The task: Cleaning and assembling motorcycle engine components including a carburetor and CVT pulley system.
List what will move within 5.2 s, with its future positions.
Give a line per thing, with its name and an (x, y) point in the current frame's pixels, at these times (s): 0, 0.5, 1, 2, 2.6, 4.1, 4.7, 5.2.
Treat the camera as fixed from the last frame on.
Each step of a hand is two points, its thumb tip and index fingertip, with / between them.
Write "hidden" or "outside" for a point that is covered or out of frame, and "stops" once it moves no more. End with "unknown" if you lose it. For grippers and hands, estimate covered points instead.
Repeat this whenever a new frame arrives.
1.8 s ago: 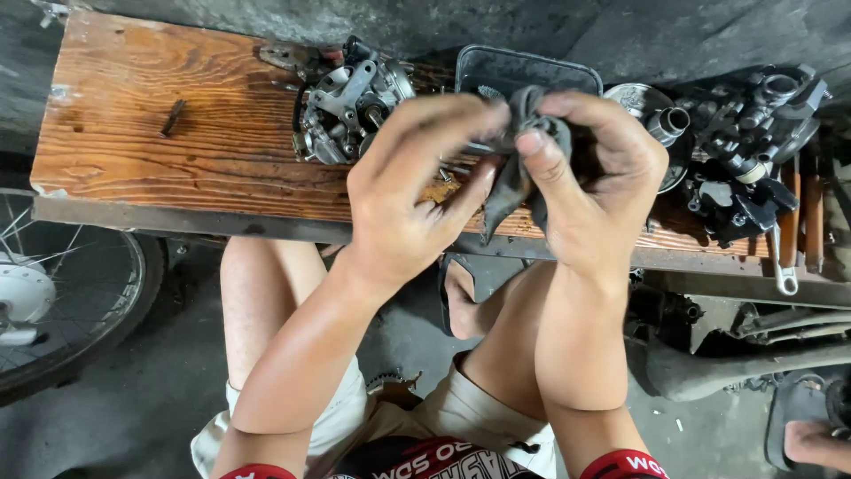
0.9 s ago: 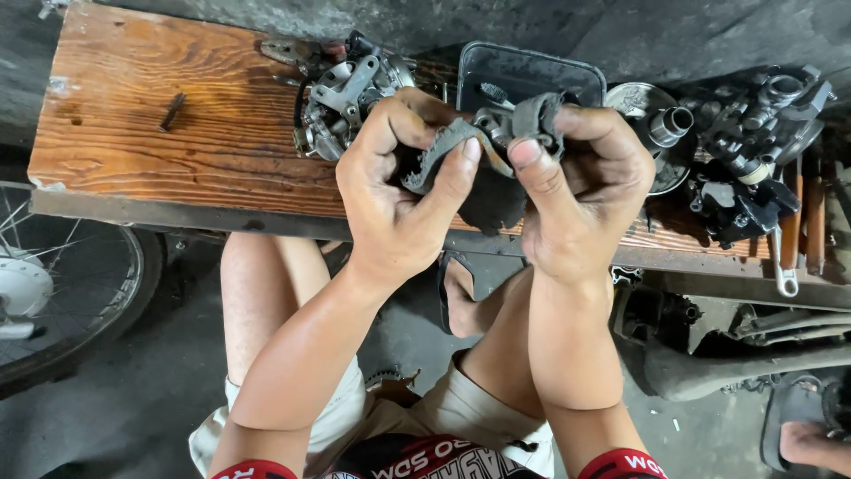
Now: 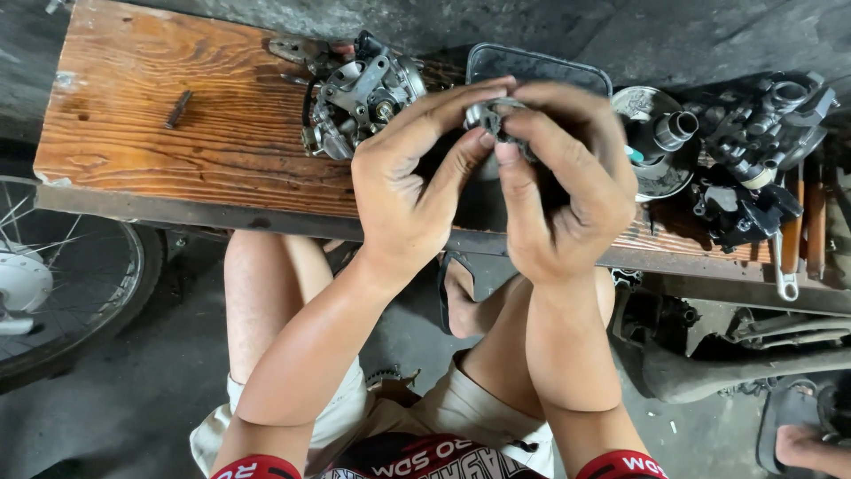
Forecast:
gray cloth rag: (481, 186) (496, 179) (500, 183) (457, 188) (419, 213) (217, 62) stops
small silver metal cover: (495, 116) (487, 125) (495, 127) (468, 107) (438, 134) (481, 128) (435, 171) (327, 139)
left hand: (493, 135)/(501, 96) (507, 151)/(497, 106) (508, 153)/(508, 119) (475, 138)/(470, 124) (450, 162)/(424, 159) (283, 42)/outside (408, 175)/(415, 166) (292, 138)/(306, 135)
right hand: (496, 143)/(503, 121) (526, 133)/(530, 110) (525, 140)/(538, 118) (495, 157)/(501, 84) (446, 171)/(441, 114) (463, 136)/(499, 109) (419, 184)/(452, 155) (531, 131)/(530, 125)

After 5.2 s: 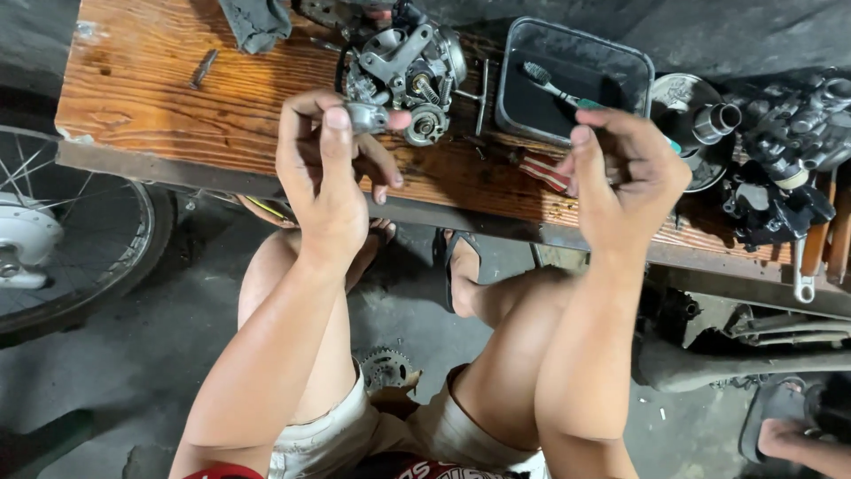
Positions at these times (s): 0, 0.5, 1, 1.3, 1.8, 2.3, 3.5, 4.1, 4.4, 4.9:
small silver metal cover: (363, 118) (368, 121) (425, 142) (422, 142) (467, 117) (448, 102) (615, 60) (441, 110) (458, 101) (445, 107)
left hand: (326, 115)/(339, 111) (332, 117)/(343, 105) (425, 154)/(406, 152) (430, 154)/(402, 160) (341, 115)/(352, 144) (392, 104)/(346, 31) (441, 142)/(394, 32) (428, 134)/(392, 37) (433, 126)/(375, 25) (453, 129)/(434, 120)
right hand: (582, 126)/(581, 118) (481, 165)/(480, 145) (437, 174)/(448, 153) (427, 180)/(443, 157) (456, 137)/(484, 119) (440, 122)/(467, 100) (591, 79)/(631, 79) (431, 130)/(459, 107) (448, 120)/(484, 90) (456, 139)/(531, 85)

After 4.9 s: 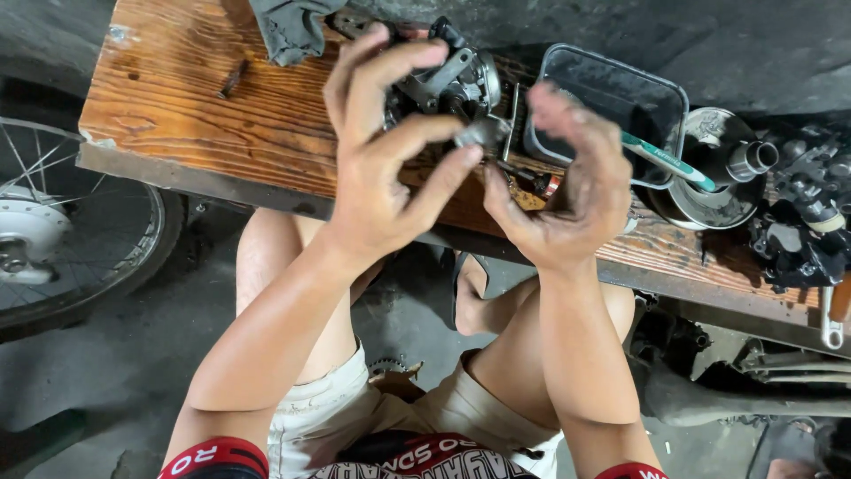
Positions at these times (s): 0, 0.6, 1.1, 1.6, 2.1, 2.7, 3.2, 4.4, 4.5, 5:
small silver metal cover: (479, 134) (470, 140) (470, 131) (463, 120) (464, 119) (467, 118) (462, 113) (457, 99) stops
left hand: (486, 156)/(467, 145) (476, 146)/(455, 141) (456, 159)/(439, 44) (448, 161)/(438, 42) (443, 137)/(443, 54) (444, 124)/(445, 63) (441, 125)/(448, 64) (445, 125)/(435, 81) (449, 117)/(432, 87) (454, 107)/(426, 82)
right hand: (486, 164)/(569, 121) (463, 163)/(488, 135) (461, 149)/(486, 134) (455, 139)/(476, 121) (459, 138)/(480, 123) (460, 139)/(482, 127) (459, 130)/(477, 124) (479, 112)/(474, 99) (482, 113)/(480, 101) (488, 120)/(477, 103)

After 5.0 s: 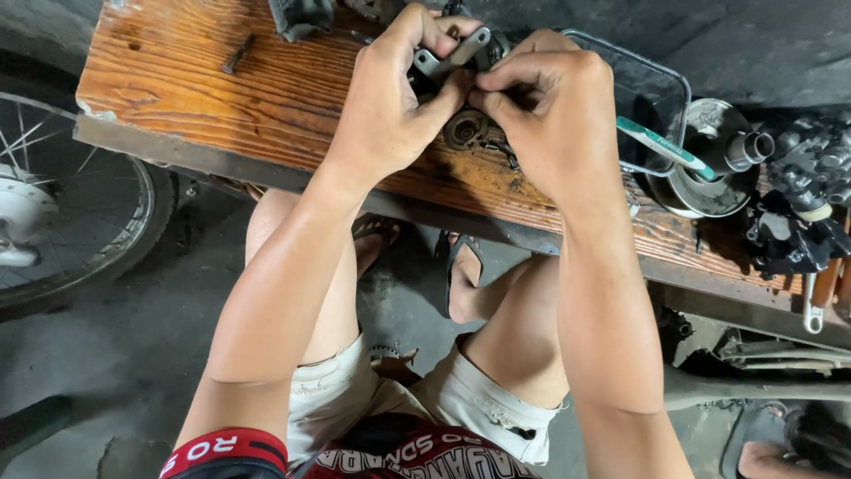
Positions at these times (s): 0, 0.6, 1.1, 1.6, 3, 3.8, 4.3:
small screw: hidden (517, 165) (517, 165) (517, 165) hidden (472, 85) (461, 83)
left hand: (461, 88)/(435, 60) (462, 96)/(439, 59) (456, 106)/(440, 60) (458, 103)/(438, 57) (459, 107)/(455, 74) (461, 109)/(456, 64) (463, 106)/(450, 66)
right hand: (494, 102)/(484, 84) (480, 107)/(498, 51) (482, 106)/(502, 57) (478, 101)/(497, 48) (500, 154)/(499, 148) (476, 102)/(483, 86) (469, 95)/(474, 71)

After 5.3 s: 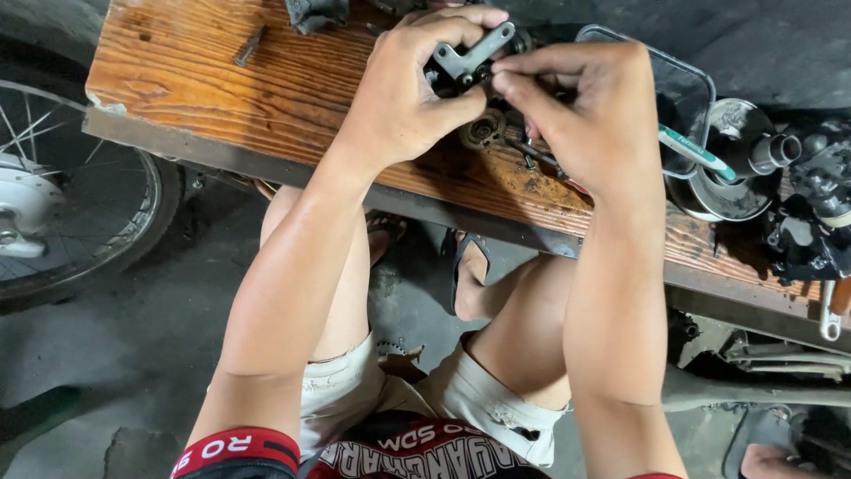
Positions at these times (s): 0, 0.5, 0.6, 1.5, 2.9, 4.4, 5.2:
small silver metal cover: (483, 80) (492, 79) (494, 80) (490, 79) (487, 82) (491, 85) (493, 97)
screwdriver with American flag handle: hidden (595, 187) (597, 189) (571, 171) hidden (596, 195) (592, 180)
small screw: (529, 162) (529, 162) (529, 162) (529, 162) (508, 111) hidden hidden
left hand: (479, 103)/(474, 59) (488, 102)/(489, 65) (488, 98)/(485, 68) (484, 100)/(475, 66) (486, 102)/(486, 68) (487, 107)/(489, 78) (488, 113)/(489, 71)
right hand: (506, 85)/(500, 69) (614, 217)/(624, 181) (611, 216)/(623, 177) (547, 189)/(552, 180) (516, 125)/(519, 113) (602, 223)/(617, 181) (601, 211)/(623, 174)

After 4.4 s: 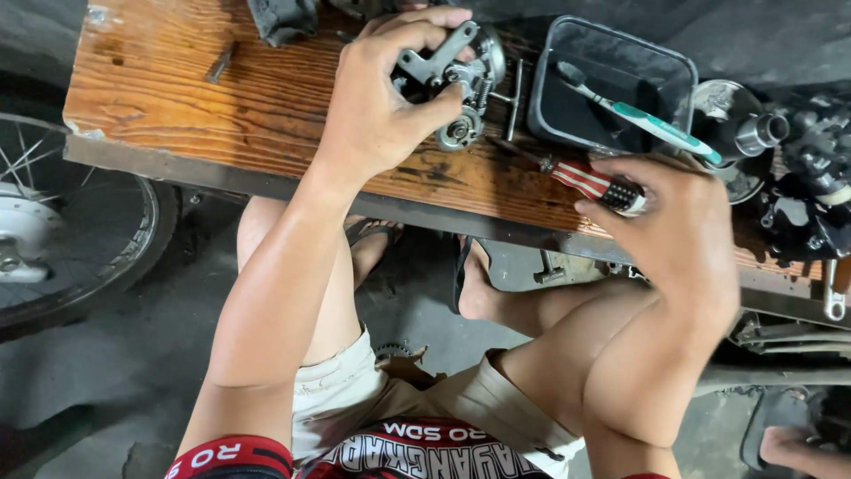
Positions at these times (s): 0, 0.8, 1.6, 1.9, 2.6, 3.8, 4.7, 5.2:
small silver metal cover: (459, 76) (463, 88) (471, 99) hidden hidden hidden hidden hidden
screwdriver with American flag handle: (580, 180) (570, 165) (573, 168) (580, 171) stops
left hand: (458, 99)/(456, 70) (460, 105)/(455, 62) (469, 113)/(464, 78) (476, 111)/(469, 76) (471, 112)/(470, 79) (474, 118)/(474, 84) stops
right hand: (588, 208)/(600, 163) (582, 196)/(600, 157) (597, 188)/(614, 174) (620, 186)/(634, 173) (655, 192)/(623, 199) (637, 214)/(624, 176) (626, 225)/(633, 179) (638, 215)/(644, 171)

